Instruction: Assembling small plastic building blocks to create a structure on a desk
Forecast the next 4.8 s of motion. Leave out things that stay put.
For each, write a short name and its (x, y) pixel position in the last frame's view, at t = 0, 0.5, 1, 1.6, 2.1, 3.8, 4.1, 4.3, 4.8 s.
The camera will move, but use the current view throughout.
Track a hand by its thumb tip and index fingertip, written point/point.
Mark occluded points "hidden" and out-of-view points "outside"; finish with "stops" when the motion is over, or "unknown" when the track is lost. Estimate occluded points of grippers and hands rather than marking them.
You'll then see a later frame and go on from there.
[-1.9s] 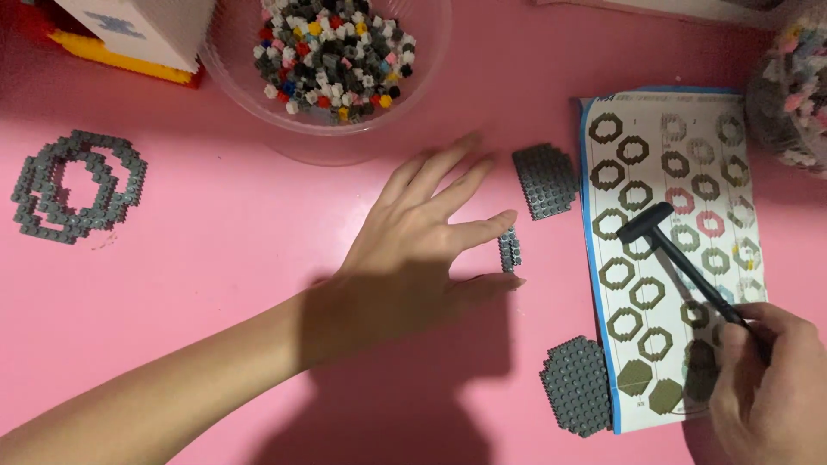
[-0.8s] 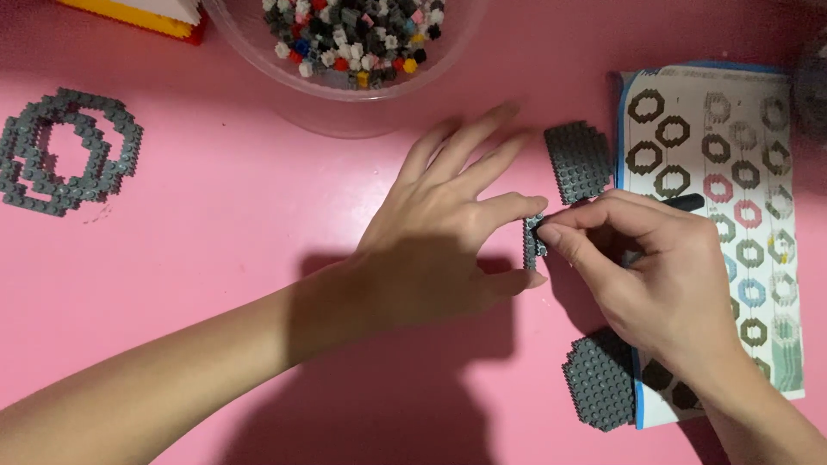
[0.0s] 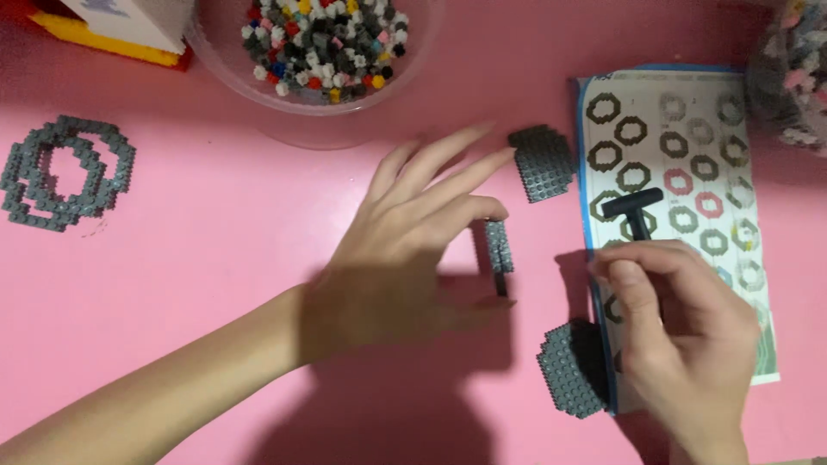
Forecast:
small black plastic hammer: (646, 245) (646, 245) (646, 245) (646, 245) (646, 245) (698, 366) (684, 341) (624, 310) (654, 325)
narrow gray block strip: (499, 254) (491, 301) (539, 322) (544, 316) (519, 285) (497, 248) stops
left hand: (511, 304)/(500, 224) (517, 369)/(498, 257) (565, 424)/(558, 279) (556, 378)/(552, 263) (539, 345)/(522, 226) (502, 285)/(499, 213) (510, 282)/(499, 217) (506, 279)/(500, 217) (503, 281)/(497, 215)
right hand: (623, 262)/(604, 263) (573, 283)/(517, 255) (554, 290)/(538, 314) (610, 266)/(588, 293) (740, 433)/(748, 458) (675, 389)/(668, 386) (680, 373)/(665, 366) (668, 363)/(639, 392) (643, 368)/(626, 357)

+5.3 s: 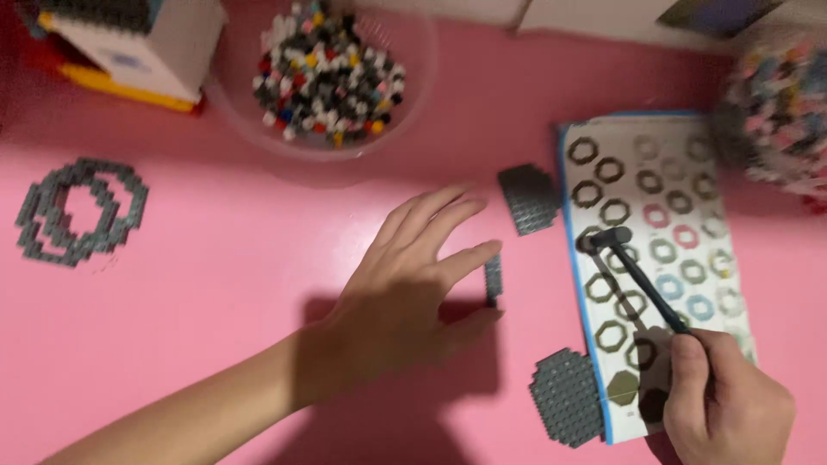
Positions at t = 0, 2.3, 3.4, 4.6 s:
narrow gray block strip: (494, 278) (454, 218) (473, 245) (473, 245)
left hand: (500, 313)/(498, 248) (455, 211)/(457, 210) (477, 242)/(480, 234) (475, 246)/(477, 230)
right hand: (689, 343)/(679, 344) (669, 274)/(686, 232) (490, 281)/(490, 267) (491, 275)/(491, 268)

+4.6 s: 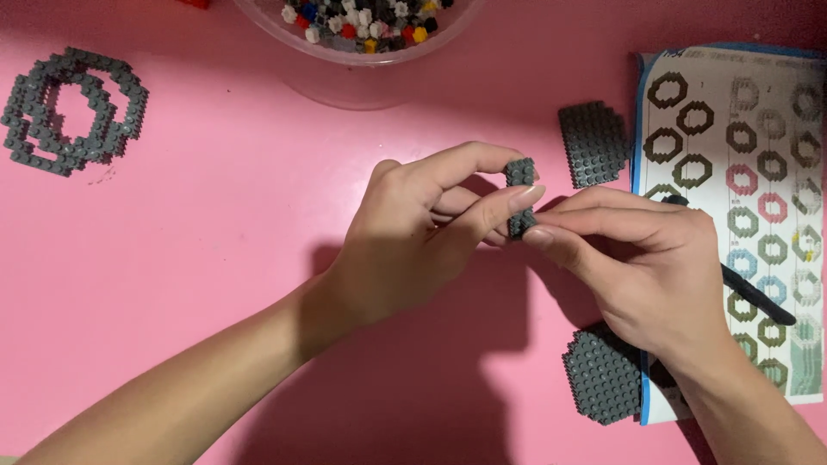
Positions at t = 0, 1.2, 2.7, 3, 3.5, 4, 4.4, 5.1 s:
left hand: (528, 197)/(529, 179) (526, 201)/(527, 198) (528, 205)/(526, 211) (526, 207)/(520, 215) (534, 202)/(526, 211) (533, 190)/(537, 230) (533, 188)/(516, 251) (534, 195)/(548, 230)

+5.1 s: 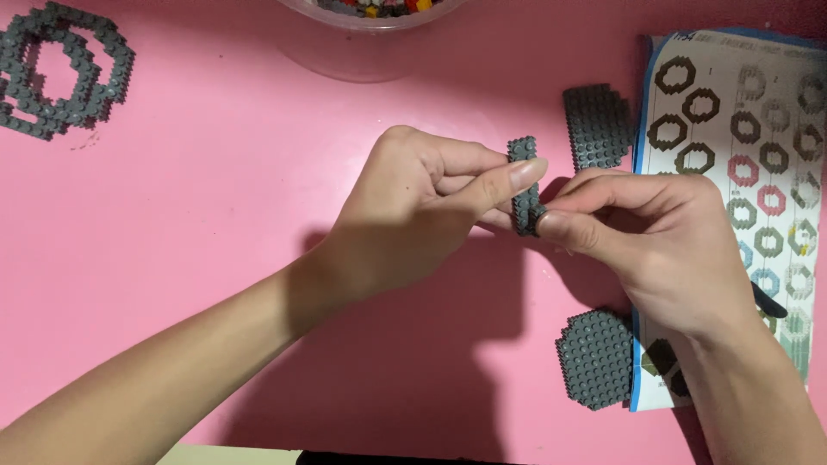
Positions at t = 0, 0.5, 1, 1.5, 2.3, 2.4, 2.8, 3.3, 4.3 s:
narrow gray block strip: (525, 186) (525, 186) (523, 190) (521, 189) (516, 186) (520, 185) (517, 185) (517, 178) (509, 153)
left hand: (541, 171)/(551, 210) (539, 174)/(550, 216) (535, 180)/(508, 245) (526, 187)/(474, 252) (537, 190)/(495, 226) (538, 189)/(485, 230) (538, 189)/(471, 192) (532, 183)/(460, 233) (523, 148)/(515, 154)
right hand: (543, 226)/(545, 216) (542, 226)/(546, 214) (535, 222)/(538, 219) (528, 218)/(534, 215) (521, 220)/(527, 216) (523, 220)/(528, 217) (522, 223)/(527, 216) (523, 212)/(527, 207) (557, 199)/(555, 190)

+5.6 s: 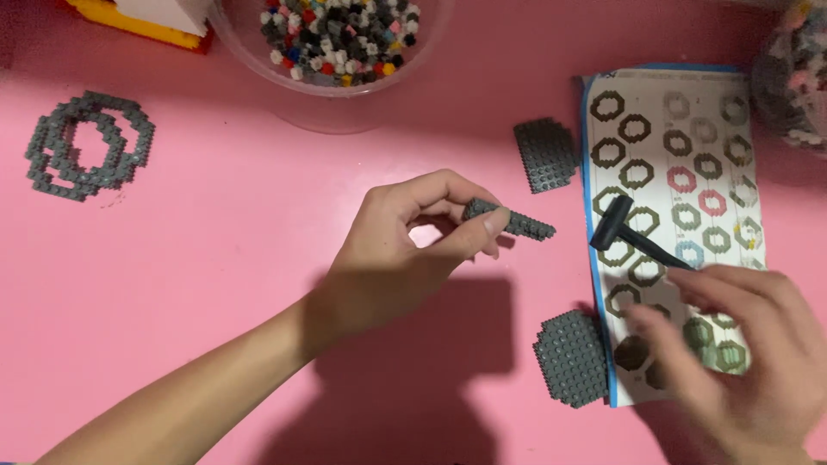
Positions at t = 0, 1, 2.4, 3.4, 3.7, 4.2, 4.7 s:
small black plastic hammer: (662, 254) (662, 254) (614, 288) (621, 305) (590, 292) (608, 309) (587, 293)
narrow gray block strip: (509, 221) (513, 261) (501, 241) stops
left hand: (500, 220)/(502, 224) (498, 272)/(505, 256) (485, 248)/(477, 240) (486, 243)/(469, 251) (487, 251)/(476, 250) (490, 251)/(478, 249) (485, 251)/(480, 244)
right hand: (632, 304)/(678, 275) (508, 280)/(521, 243) (675, 347)/(663, 333) (656, 354)/(638, 349) (653, 358)/(630, 350) (663, 362)/(632, 352) (640, 354)/(631, 346)

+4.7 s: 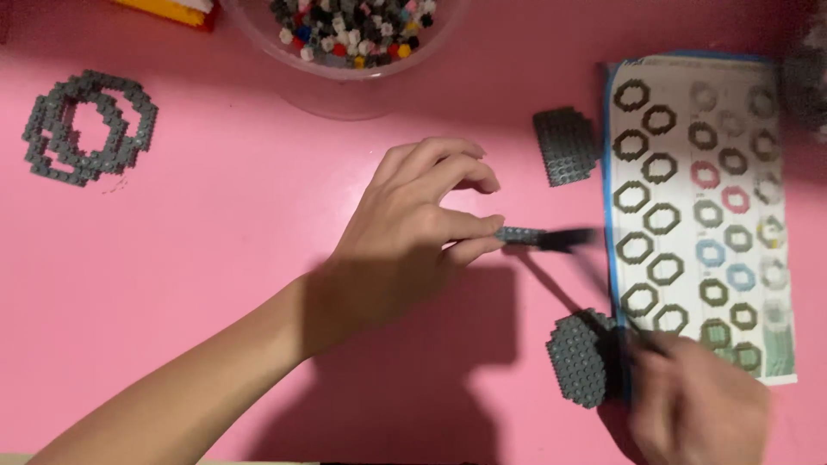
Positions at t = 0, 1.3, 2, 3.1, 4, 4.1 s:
small black plastic hammer: (607, 292) (780, 248) stops
narrow gray block strip: (519, 236) (489, 159) (495, 194) (499, 215) stops
gray half-oval block plate: (566, 146) (566, 146) (575, 196) (539, 212) stops
left hand: (503, 245)/(498, 238) (482, 180)/(487, 154) (497, 188)/(511, 194) (497, 216)/(520, 207) (493, 210)/(517, 200) (493, 211)/(516, 200)
right hand: (658, 356)/(647, 348) (572, 212)/(611, 141) (570, 195)/(567, 193) (533, 213)/(539, 187) stops

